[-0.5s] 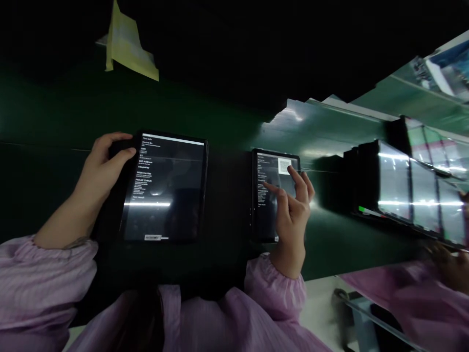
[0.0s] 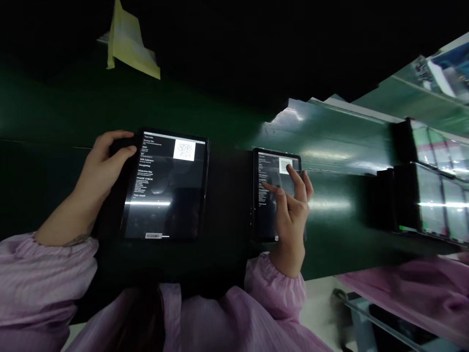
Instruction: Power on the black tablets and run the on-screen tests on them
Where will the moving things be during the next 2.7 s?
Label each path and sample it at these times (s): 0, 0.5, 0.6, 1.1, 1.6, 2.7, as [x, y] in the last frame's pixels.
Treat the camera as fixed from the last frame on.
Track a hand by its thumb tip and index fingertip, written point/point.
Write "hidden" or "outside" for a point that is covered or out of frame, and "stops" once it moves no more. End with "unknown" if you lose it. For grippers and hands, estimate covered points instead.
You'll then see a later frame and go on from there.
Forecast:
right hand: [280, 190]/[263, 183] [281, 192]/[268, 189] [292, 193]/[277, 185] [297, 193]/[281, 182] [299, 191]/[285, 183] [292, 175]/[280, 170]

